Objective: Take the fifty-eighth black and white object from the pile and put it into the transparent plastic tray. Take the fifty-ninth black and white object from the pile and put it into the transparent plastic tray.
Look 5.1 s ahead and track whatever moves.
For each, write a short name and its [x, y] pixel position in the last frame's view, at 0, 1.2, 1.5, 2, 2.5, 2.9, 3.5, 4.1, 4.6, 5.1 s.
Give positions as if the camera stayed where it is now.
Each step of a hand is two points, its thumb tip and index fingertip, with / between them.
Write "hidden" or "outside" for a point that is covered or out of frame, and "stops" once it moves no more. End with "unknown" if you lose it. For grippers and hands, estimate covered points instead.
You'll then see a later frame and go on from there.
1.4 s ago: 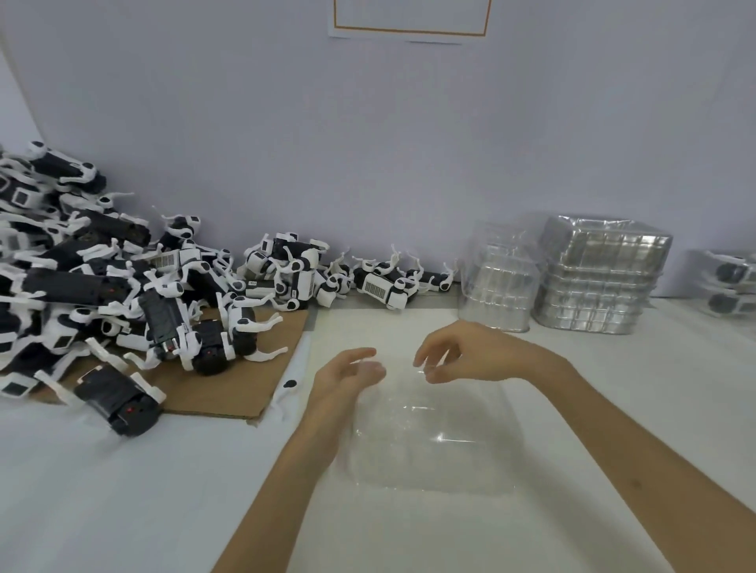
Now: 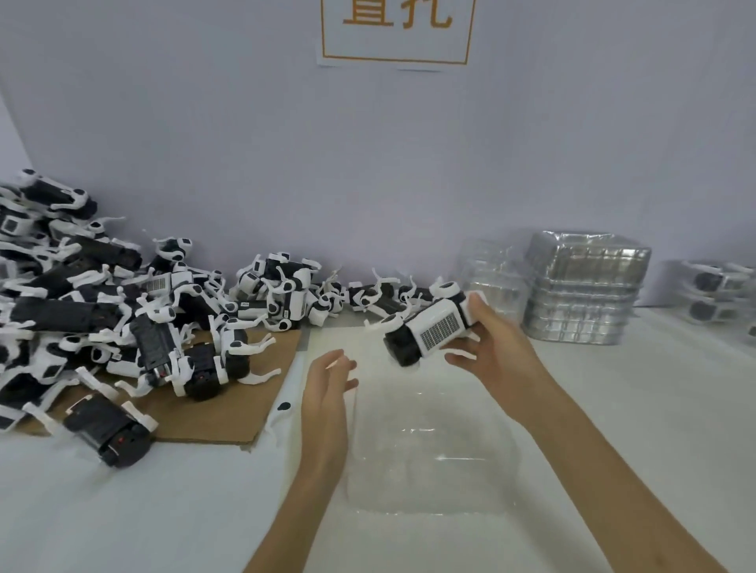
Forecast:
clear plastic tray: [430, 449] [430, 449] [430, 449] [430, 449] [440, 449] [448, 446] [469, 443] [687, 421] [700, 414] [700, 414]
black and white robot dog: [430, 327] [506, 348] [462, 362] [447, 433] [454, 432] [460, 434] [481, 423] [684, 412] [710, 405] [710, 405]
left hand: [343, 357]/[349, 349] [379, 395]/[383, 378] [382, 389]/[387, 376] [382, 387]/[388, 375] [412, 409]/[395, 374] [418, 412]/[391, 375] [343, 371]/[372, 371] [337, 382]/[366, 380] [344, 390]/[368, 382] [349, 391]/[371, 385]
right hand: [469, 295]/[443, 307] [498, 337]/[478, 321] [455, 370]/[454, 325] [444, 432]/[415, 408] [448, 427]/[419, 411] [483, 401]/[483, 374] [371, 436]/[357, 391] [605, 414]/[571, 387] [513, 295]/[512, 268] [508, 243]/[494, 237]

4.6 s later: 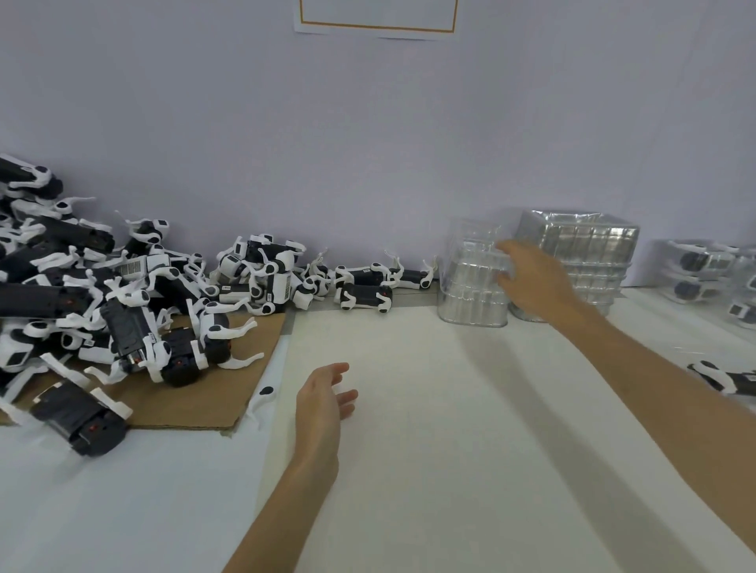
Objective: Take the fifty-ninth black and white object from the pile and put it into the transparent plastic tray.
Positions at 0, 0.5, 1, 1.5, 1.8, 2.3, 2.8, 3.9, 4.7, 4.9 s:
clear plastic tray: [478, 247] [472, 237] [410, 314] [395, 367] [412, 374] [417, 397] [426, 440] stops
black and white robot dog: [364, 297] [364, 297] [364, 297] [364, 297] [364, 297] [364, 297] [363, 296] [372, 318] [431, 305] [430, 356]
left hand: [327, 373]/[351, 365] [332, 375]/[355, 368] [316, 349]/[330, 353] [370, 358]/[344, 329] [392, 366]/[350, 323] [324, 338]/[311, 328] [336, 383]/[356, 363] [341, 327]/[346, 310] [371, 384]/[380, 359] [370, 396]/[381, 376]
right hand: [499, 275]/[498, 248] [495, 222]/[481, 216] [438, 365]/[415, 343] [418, 399]/[396, 392] [389, 377]/[373, 342] [432, 382]/[387, 401] [387, 302]/[386, 290] [408, 289]/[401, 304] [437, 312]/[448, 304] [447, 353]/[444, 339]

